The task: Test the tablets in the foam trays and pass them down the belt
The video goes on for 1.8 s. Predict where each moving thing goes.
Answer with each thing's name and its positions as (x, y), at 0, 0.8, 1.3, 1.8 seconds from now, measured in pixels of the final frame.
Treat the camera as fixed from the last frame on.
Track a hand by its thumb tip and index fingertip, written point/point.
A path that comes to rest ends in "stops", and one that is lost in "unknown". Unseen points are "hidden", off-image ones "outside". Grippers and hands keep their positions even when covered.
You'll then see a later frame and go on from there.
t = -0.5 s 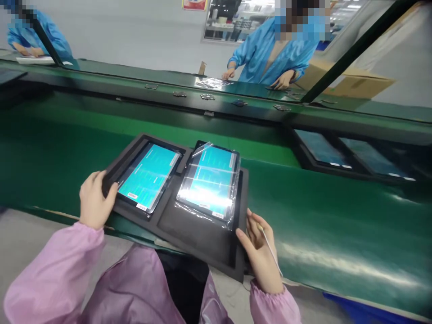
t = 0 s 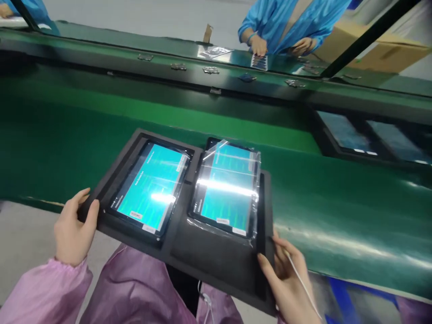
black foam tray: (184, 214) (194, 215) stops
tablet with teal screen: (151, 187) (161, 196) stops
tablet with loose plastic film: (226, 187) (234, 192) stops
white cable with yellowish plug: (286, 253) (254, 244) (231, 238) (234, 245)
left hand: (100, 199)/(93, 186) (128, 210)/(137, 201) (130, 209)/(136, 201) (134, 222)/(148, 205)
right hand: (260, 252)/(272, 239) (233, 247)/(242, 238) (219, 257)/(217, 247) (223, 261)/(222, 258)

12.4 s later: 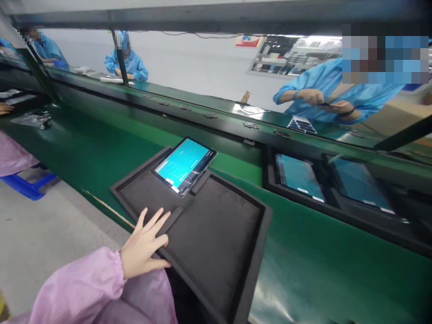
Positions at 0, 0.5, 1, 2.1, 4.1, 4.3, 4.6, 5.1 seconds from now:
black foam tray: (196, 229) (203, 250) (214, 262) (222, 259) (219, 251) (255, 243) (269, 182) (232, 141)
tablet with teal screen: (184, 166) (183, 182) (187, 194) (191, 191) (196, 190) (237, 181) (249, 145) (221, 120)
white cable with yellowish plug: hidden hidden hidden (326, 291) (333, 286) (350, 310) (361, 323) (361, 314)
left hand: (167, 260)/(162, 248) (191, 314)/(180, 292) outside/(200, 294) (188, 225)/(195, 208) unknown

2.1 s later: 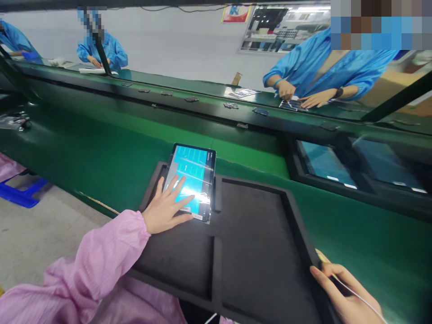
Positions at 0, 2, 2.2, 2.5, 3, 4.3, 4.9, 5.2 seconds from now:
black foam tray: (226, 243) (224, 236) (266, 226) (274, 160) (227, 125) (301, 120) stops
tablet with teal screen: (191, 181) (195, 179) (244, 162) (250, 122) (214, 103) (275, 89) stops
white cable with yellowish plug: (323, 258) (330, 253) (346, 272) (356, 282) (355, 274) (229, 177) stops
right hand: (308, 264)/(322, 276) (333, 261)/(316, 263) (376, 278)/(331, 261) (392, 288)/(344, 271) (375, 275)/(340, 269) (232, 166)/(229, 182) (233, 168)/(223, 184) (233, 168)/(225, 186)

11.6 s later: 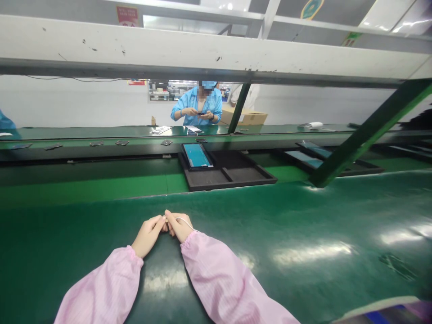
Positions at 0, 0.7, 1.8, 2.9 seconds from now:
left hand: (166, 217)/(162, 230) (166, 216)/(163, 231) (167, 216)/(163, 231) (171, 218)/(170, 223)

